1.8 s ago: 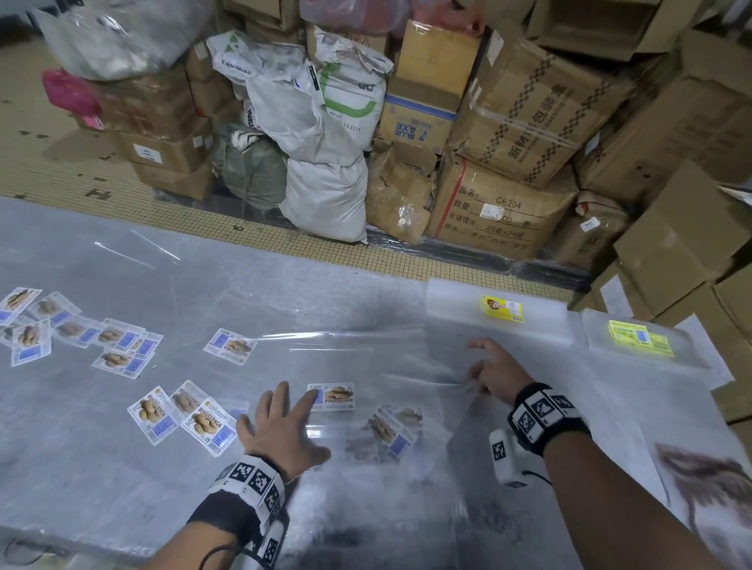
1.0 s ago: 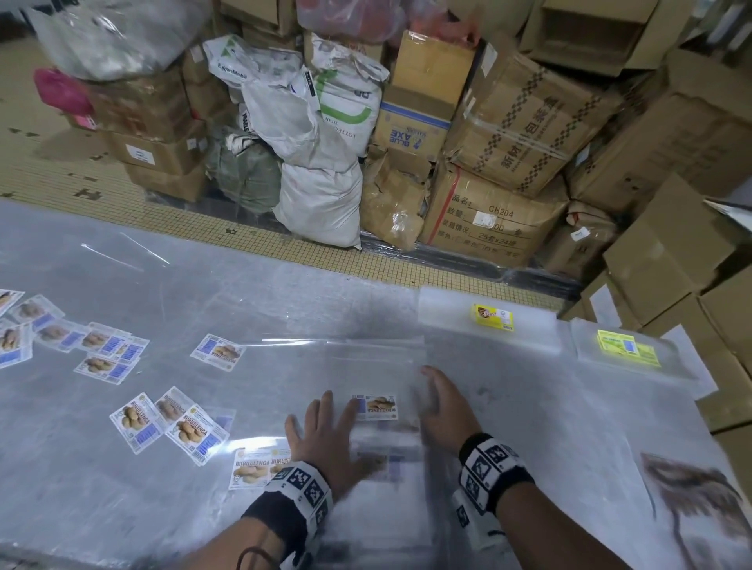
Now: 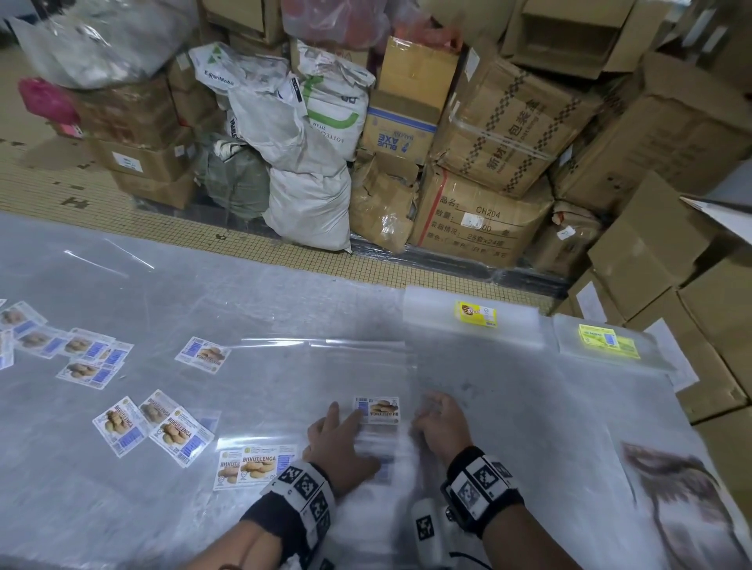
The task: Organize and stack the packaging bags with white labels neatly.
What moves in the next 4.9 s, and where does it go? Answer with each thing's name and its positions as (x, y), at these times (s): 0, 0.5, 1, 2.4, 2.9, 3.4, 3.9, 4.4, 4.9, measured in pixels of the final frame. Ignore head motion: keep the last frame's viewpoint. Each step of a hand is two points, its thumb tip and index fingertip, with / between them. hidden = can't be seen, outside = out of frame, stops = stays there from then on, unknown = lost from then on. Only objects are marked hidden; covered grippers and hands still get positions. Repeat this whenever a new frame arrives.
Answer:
stack of clear bags with white labels: (376, 456) (380, 455) (380, 453) (426, 447) (420, 446) (415, 440) (418, 439) (411, 431) (411, 435)
left hand: (378, 463)/(365, 410) (376, 471)/(367, 424) (367, 478)/(348, 409) (399, 431)/(394, 422) (410, 427)/(397, 413) (394, 435)/(393, 417) (401, 434)/(399, 406) (389, 413)/(386, 393) (369, 396)/(366, 399)
right hand: (421, 425)/(424, 396) (411, 434)/(411, 422) (406, 426)/(410, 399) (455, 444)/(451, 417) (452, 438)/(443, 416) (449, 442)/(439, 405) (445, 428)/(441, 397) (444, 445)/(435, 407) (462, 437)/(453, 420)

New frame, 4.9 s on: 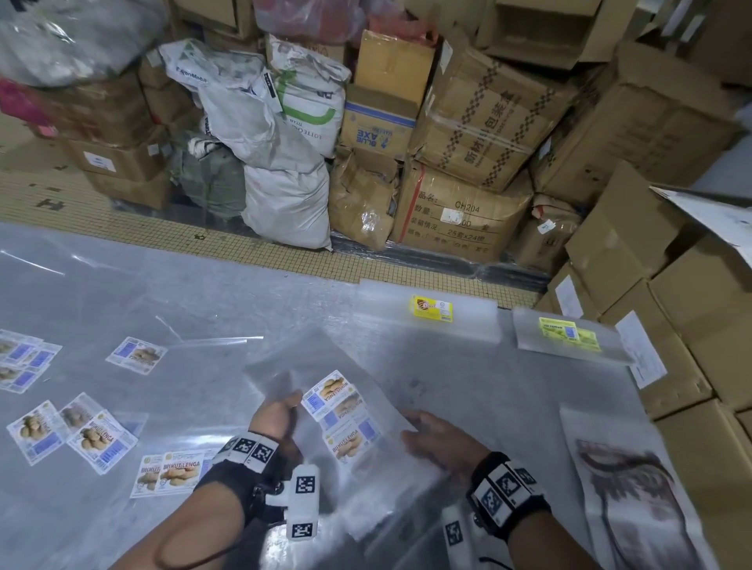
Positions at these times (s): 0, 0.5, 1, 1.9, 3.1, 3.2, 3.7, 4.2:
stack of clear bags with white labels: (350, 435) (363, 435) (362, 449) (357, 446) (350, 442) (350, 445) stops
left hand: (307, 395)/(308, 398) (282, 382)/(285, 379) (275, 422)/(285, 406) (267, 439)/(272, 421) (251, 396)/(287, 418) (277, 400)/(293, 417) (281, 444)/(282, 423) (281, 445)/(281, 429)
right hand: (401, 436)/(396, 418) (439, 443)/(435, 432) (443, 419)/(440, 405) (526, 408)/(515, 396) (445, 430)/(435, 424) (445, 435)/(435, 427) (462, 435)/(458, 420) (465, 441)/(446, 433)

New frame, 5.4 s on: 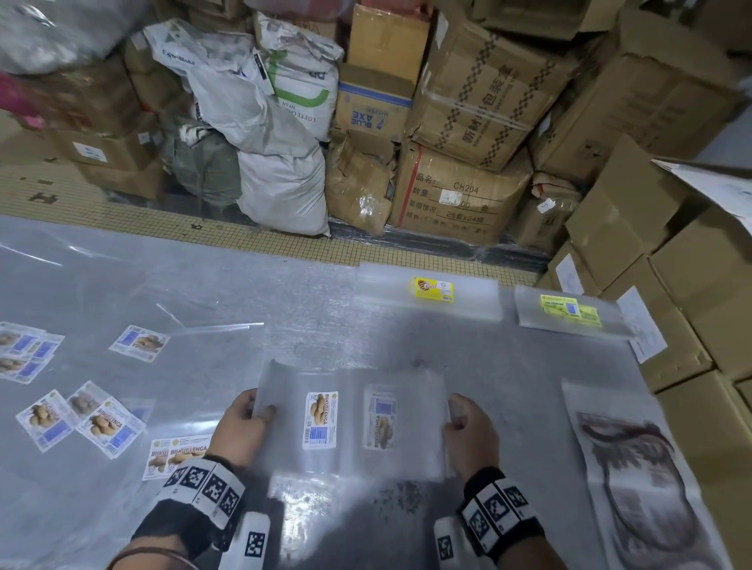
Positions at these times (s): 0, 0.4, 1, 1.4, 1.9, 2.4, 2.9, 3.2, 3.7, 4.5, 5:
stack of clear bags with white labels: (353, 421) (346, 419) (318, 418) (329, 426) (334, 424) (329, 428) (324, 428) (323, 415) (328, 400) (347, 283) (359, 275)
left hand: (272, 407)/(270, 395) (267, 414)/(275, 383) (285, 346)/(309, 332) (304, 388)/(299, 401) (304, 396)/(295, 416) (303, 403)/(300, 400) (302, 406)/(299, 407) (298, 409)/(305, 386) (309, 395)/(321, 377) (316, 273)/(324, 274) (326, 276)/(327, 257)
right hand: (451, 425)/(449, 397) (440, 431)/(434, 413) (350, 418)/(348, 409) (365, 430)/(358, 418) (352, 442)/(358, 423) (357, 440)/(369, 422) (356, 431)/(365, 412) (347, 426)/(360, 399) (344, 410)/(351, 378) (371, 297)/(370, 271) (375, 290)/(399, 268)

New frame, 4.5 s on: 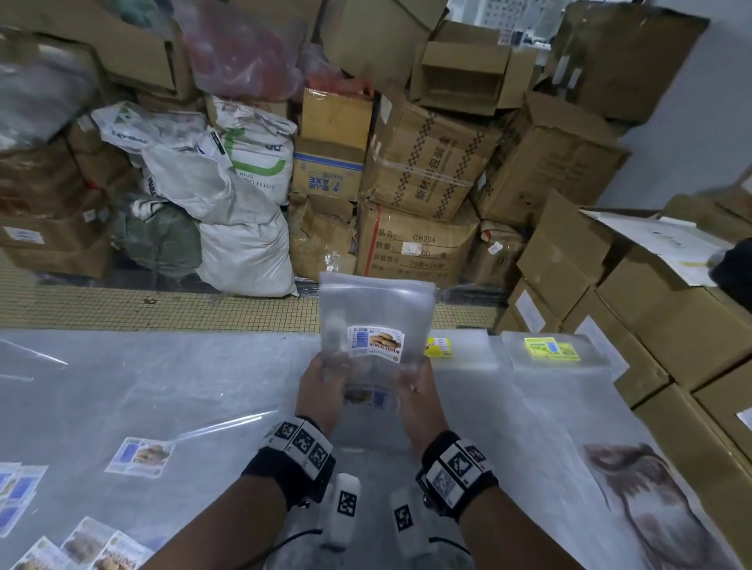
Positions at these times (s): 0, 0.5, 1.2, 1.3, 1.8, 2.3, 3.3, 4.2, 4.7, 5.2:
stack of clear bags with white labels: (374, 362) (378, 350) (381, 345) (381, 350) (369, 434) (323, 483) (228, 540) (216, 531) (209, 525) (215, 521)
clear bag with white label: outside outside outside outside outside outside outside outside (47, 491) (61, 491)
clear bags with overlapping white labels: (115, 552) (115, 552) (115, 552) (115, 552) (115, 552) (115, 552) outside hidden hidden hidden
left hand: (342, 355)/(352, 356) (348, 355)/(344, 336) (350, 353)/(354, 343) (351, 356)/(353, 344) (350, 444)/(361, 429) (245, 493)/(230, 474) (194, 553)/(192, 490) (154, 539)/(142, 483) (137, 534)/(120, 486) (147, 526)/(130, 475)
right hand: (397, 371)/(395, 347) (397, 362)/(412, 337) (399, 366)/(404, 344) (399, 367)/(403, 346) (396, 437)/(386, 430) (358, 494)/(345, 480) (279, 532)/(268, 505) (268, 539)/(263, 513) (254, 529)/(257, 495) (271, 519)/(269, 487)

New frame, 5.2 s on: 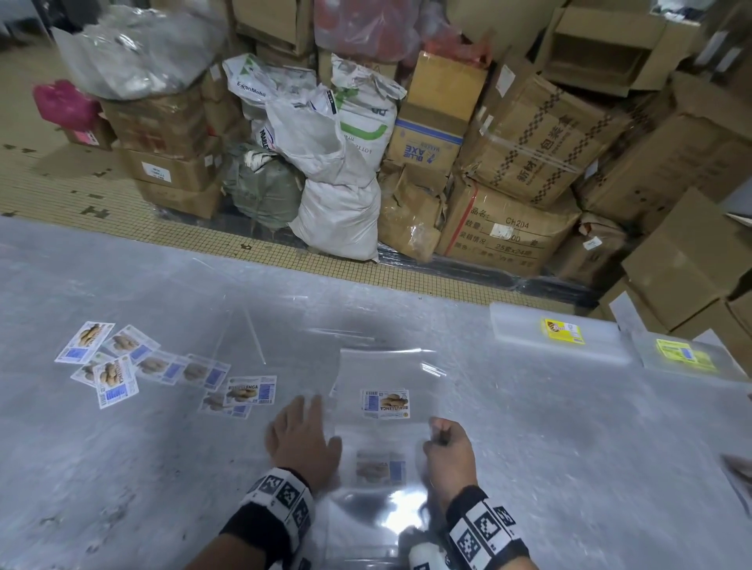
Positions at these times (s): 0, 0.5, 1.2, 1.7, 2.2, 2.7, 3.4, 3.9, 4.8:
stack of clear bags with white labels: (382, 441) (380, 440) (375, 436) (359, 433) (359, 434) (355, 433) (359, 435) (378, 435) (367, 436)
clear bag with white label: (250, 390) (290, 394) (326, 413) hidden hidden hidden hidden hidden hidden
clear bag with white label: (226, 405) (226, 405) (252, 406) (258, 409) stops
left hand: (338, 431)/(318, 389) (321, 423)/(315, 391) (310, 454)/(309, 404) (334, 440)/(315, 402) (346, 450)/(315, 408) (348, 448)/(320, 408) (347, 430)/(311, 397) (349, 425)/(314, 386) (343, 407)/(336, 396)
right hand: (431, 450)/(428, 424) (430, 449)/(427, 422) (429, 449)/(424, 422) (409, 439)/(404, 412) (407, 439)/(401, 419) (412, 438)/(410, 428) (418, 427)/(415, 418) (423, 415)/(416, 397) (418, 436)/(407, 405)

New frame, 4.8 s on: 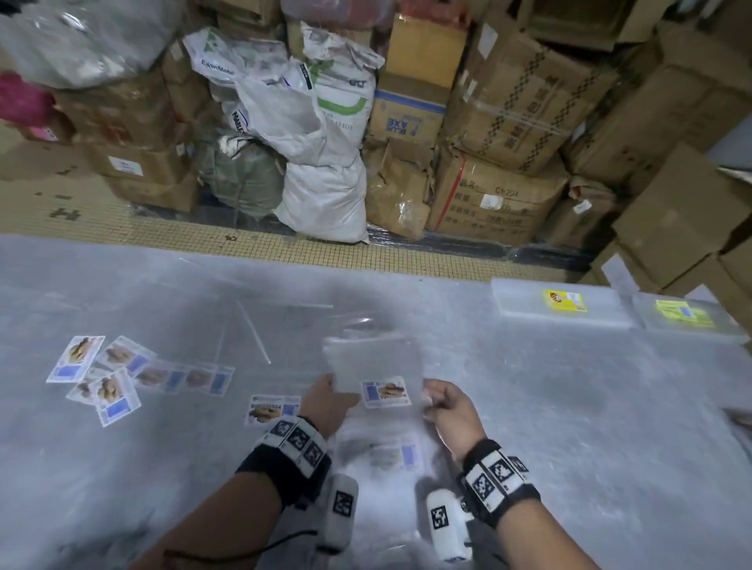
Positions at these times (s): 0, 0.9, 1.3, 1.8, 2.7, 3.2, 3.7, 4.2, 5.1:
stack of clear bags with white labels: (382, 425) (380, 430) (380, 434) (385, 430) (408, 262) (407, 244) (403, 273) (393, 348) (376, 380)
left hand: (356, 399)/(346, 389) (358, 409)/(346, 380) (358, 411)/(348, 393) (368, 428)/(351, 379) (373, 265)/(377, 241) (373, 245)/(345, 228) (368, 243)/(372, 240) (374, 348)/(377, 311) (327, 371)/(294, 350)
right hand: (433, 420)/(420, 391) (426, 416)/(412, 414) (423, 422)/(409, 409) (424, 423)/(416, 395) (446, 279)/(451, 259) (444, 269)/(449, 248) (439, 271)/(438, 249) (422, 332)/(410, 311) (434, 406)/(433, 390)

